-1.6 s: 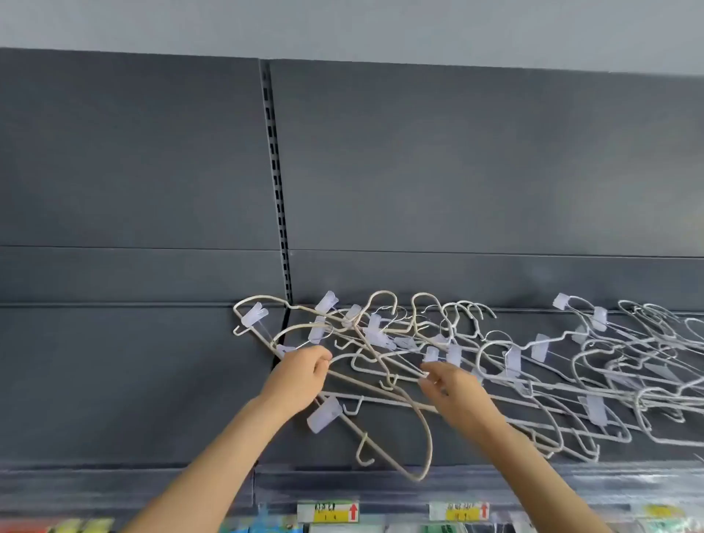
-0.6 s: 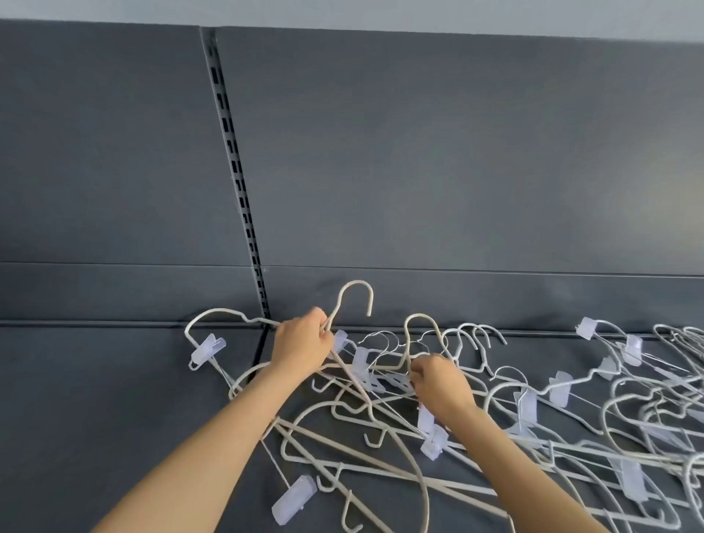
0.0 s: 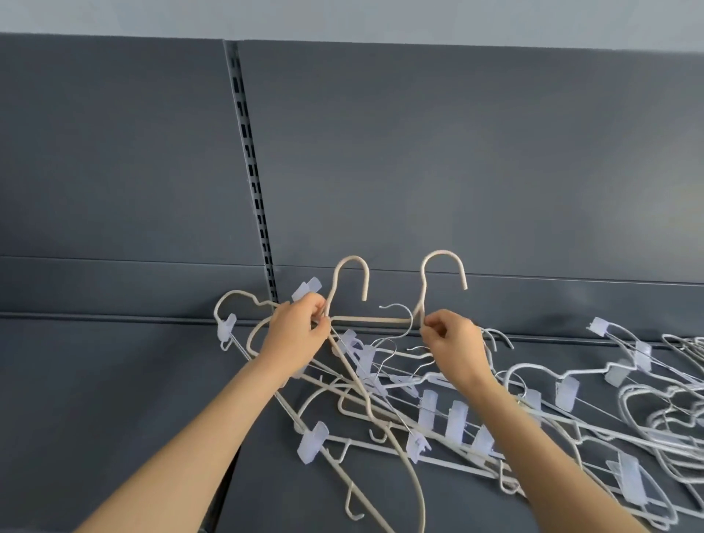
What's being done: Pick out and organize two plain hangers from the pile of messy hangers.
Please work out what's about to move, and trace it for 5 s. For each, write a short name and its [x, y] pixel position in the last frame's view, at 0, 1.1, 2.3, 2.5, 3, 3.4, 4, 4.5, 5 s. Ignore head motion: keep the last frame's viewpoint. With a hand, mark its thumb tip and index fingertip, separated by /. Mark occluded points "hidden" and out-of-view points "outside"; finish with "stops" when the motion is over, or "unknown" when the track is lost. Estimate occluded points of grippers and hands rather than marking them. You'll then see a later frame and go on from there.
beige plain hanger: [319, 374] [281, 352] [314, 330] [350, 334] [390, 342] [397, 348] [382, 337] [394, 316] [392, 315]
beige plain hanger: [412, 374] [422, 335] [466, 320] [425, 333] [404, 348] [404, 353] [390, 342] [402, 321] [399, 320]
wire hanger with translucent clips: [267, 385] [203, 416] [226, 420] [267, 439] [298, 447] [287, 424] [290, 427] [263, 423] [268, 415]
left hand: [326, 316]/[328, 313] [283, 299]/[291, 297] [334, 270]/[345, 268] [366, 263]/[378, 257] [396, 275]/[403, 259] [300, 393]/[297, 374] [307, 365]/[313, 368] [275, 372]/[284, 377] [298, 317]/[291, 281]
right hand: [424, 324]/[419, 327] [432, 279]/[429, 291] [483, 265]/[472, 273] [445, 269]/[435, 287] [403, 301]/[415, 316] [412, 307]/[410, 318] [396, 294]/[393, 307] [410, 271]/[416, 287] [409, 273]/[417, 292]

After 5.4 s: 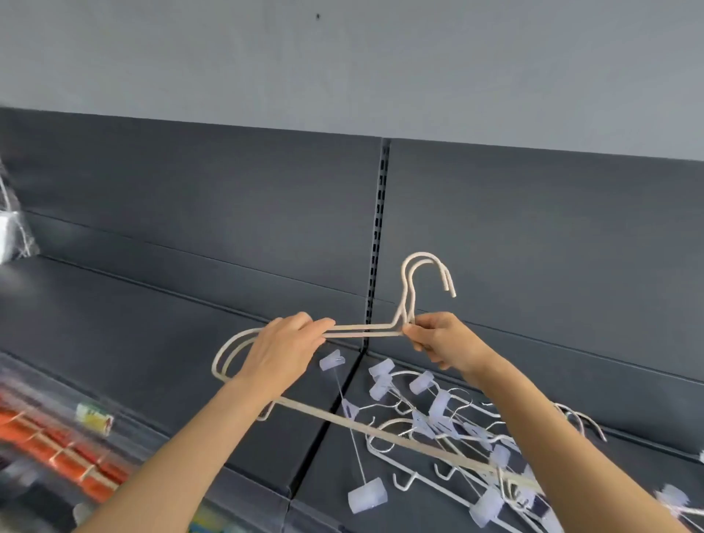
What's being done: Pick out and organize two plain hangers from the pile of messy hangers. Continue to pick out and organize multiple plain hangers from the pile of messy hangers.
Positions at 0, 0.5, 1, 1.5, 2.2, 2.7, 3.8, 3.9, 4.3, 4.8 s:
beige plain hanger: [385, 379] [196, 371] [195, 370] [194, 369] [218, 355] [218, 355] hidden hidden hidden hidden
beige plain hanger: [388, 384] [199, 373] [198, 372] [196, 371] [219, 357] [219, 357] hidden hidden hidden hidden
left hand: [316, 342]/[329, 327] [119, 370]/[130, 365] [118, 370]/[128, 374] [177, 351]/[178, 341] [345, 380]/[352, 364] [519, 451]/[519, 431] outside outside outside [690, 494]/[672, 475]
right hand: [404, 325]/[412, 342] [289, 330]/[288, 322] [281, 356]/[286, 348] [290, 360]/[297, 355] [412, 410]/[428, 393] [631, 512]/[634, 489] outside outside outside outside

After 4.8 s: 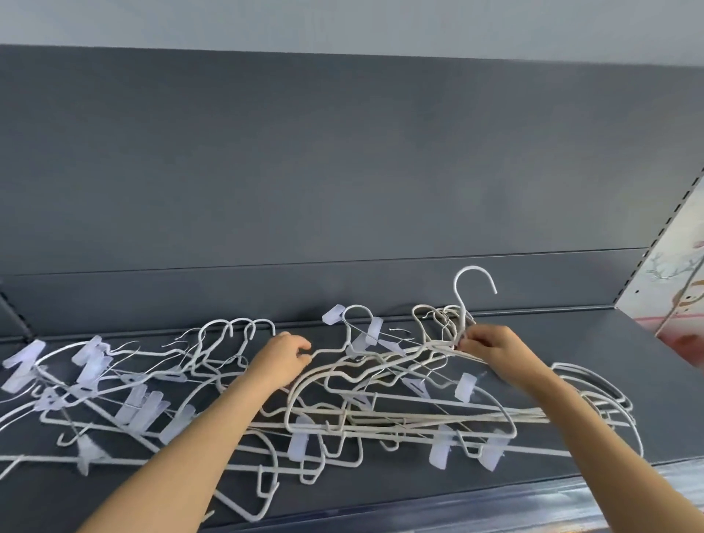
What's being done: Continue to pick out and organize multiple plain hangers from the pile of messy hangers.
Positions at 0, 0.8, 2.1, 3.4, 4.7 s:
white plain hanger: [429, 390] [413, 367] [411, 412] [429, 418] [409, 391]
white plain hanger: [336, 393] [322, 357] [342, 382] [333, 366] [368, 388]
wire hanger with translucent clips: [392, 347] [405, 316] hidden [424, 327] [422, 342]
left hand: [308, 354]/[309, 343] [300, 314]/[303, 320] [325, 334]/[319, 342] [303, 321]/[314, 323] [364, 357]/[362, 345]
right hand: [459, 343]/[467, 356] [444, 316]/[441, 332] [407, 343]/[394, 343] [445, 339]/[441, 340] [515, 368]/[503, 367]

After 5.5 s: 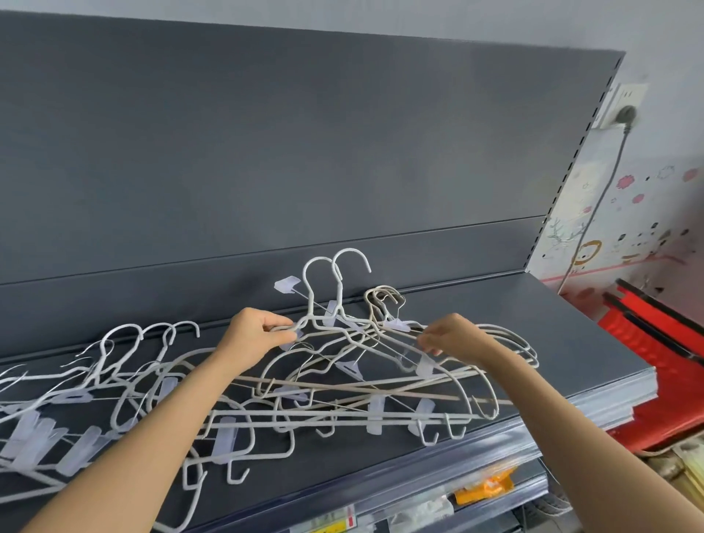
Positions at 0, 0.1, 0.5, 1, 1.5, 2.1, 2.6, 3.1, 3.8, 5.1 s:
white plain hanger: [343, 368] [345, 368] [338, 368] [320, 372] [326, 365] [286, 387] [275, 394] [281, 388] [288, 383] [272, 351]
white plain hanger: [308, 371] [308, 370] [304, 369] [291, 369] [283, 387] [242, 379] [240, 394] [252, 389] [265, 394] [260, 352]
wire hanger with translucent clips: [352, 326] [352, 325] [351, 325] [331, 327] [323, 338] [319, 338] [319, 339] [338, 321] [351, 298] [400, 319]
left hand: [297, 332]/[298, 323] [296, 334]/[297, 324] [291, 332]/[292, 321] [275, 328]/[281, 325] [280, 321]/[284, 334] [197, 345]/[203, 340] [201, 355]/[209, 353] [220, 343]/[221, 353] [237, 346]/[231, 353] [210, 316]/[205, 329]
right hand: [419, 339]/[417, 349] [408, 341]/[401, 351] [391, 358]/[392, 361] [396, 347]/[390, 357] [431, 363]/[428, 368] [393, 360]/[391, 369] [330, 351]/[338, 352] [349, 329]/[344, 334] [376, 303]/[368, 306] [417, 318]/[407, 331]

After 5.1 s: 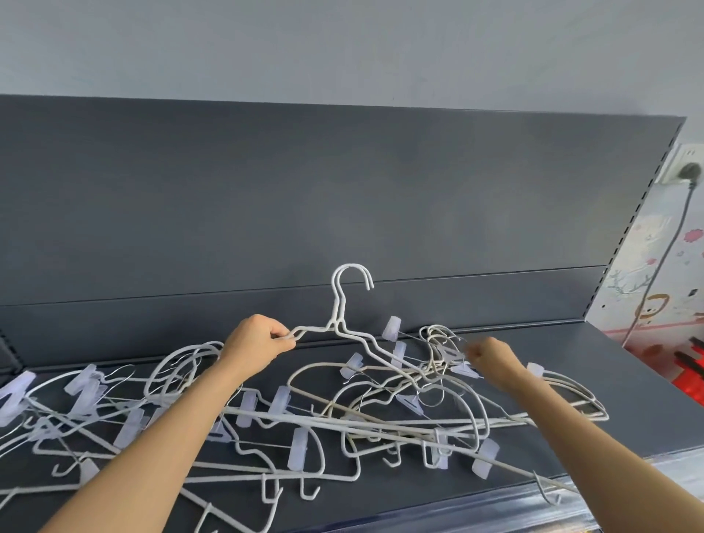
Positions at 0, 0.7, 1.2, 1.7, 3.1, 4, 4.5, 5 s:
white plain hanger: [343, 376] [268, 381] outside outside outside outside outside hidden
white plain hanger: [332, 376] [258, 381] outside outside outside outside outside hidden
left hand: [292, 339]/[287, 350] [210, 343]/[207, 353] outside outside outside outside outside [1, 463]/[12, 476]
right hand: [478, 358]/[470, 370] [338, 340]/[339, 351] [55, 363]/[59, 365] outside outside outside outside/[34, 433] [136, 488]/[170, 449]

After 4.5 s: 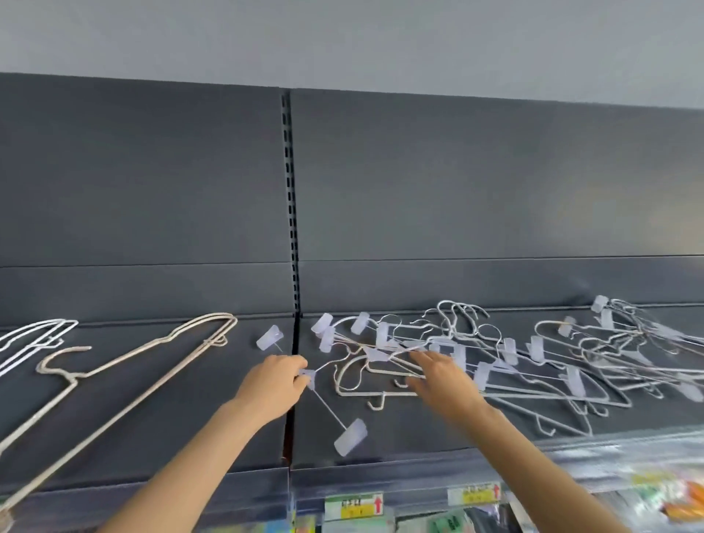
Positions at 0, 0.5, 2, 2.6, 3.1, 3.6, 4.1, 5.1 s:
white plain hanger: [451, 363] [451, 363] [451, 363] [451, 363] [473, 357] [477, 346] [481, 338] [469, 321]
wire hanger with translucent clips: hidden [524, 369] [515, 351] [537, 364] [542, 349] [527, 353] [521, 347] [516, 326]
left hand: [304, 367]/[309, 368] [417, 369]/[419, 380] [422, 362]/[430, 364] [435, 335]/[433, 338] [440, 320]/[446, 324] [449, 307]/[451, 308] [453, 302]/[457, 301] [444, 289]/[444, 297]
right hand: [407, 372]/[410, 353] [519, 394]/[516, 371] [506, 348]/[509, 334] [528, 364]/[528, 346] [532, 350]/[530, 330] [535, 348]/[519, 337] [549, 318]/[538, 321] [580, 299]/[584, 315]

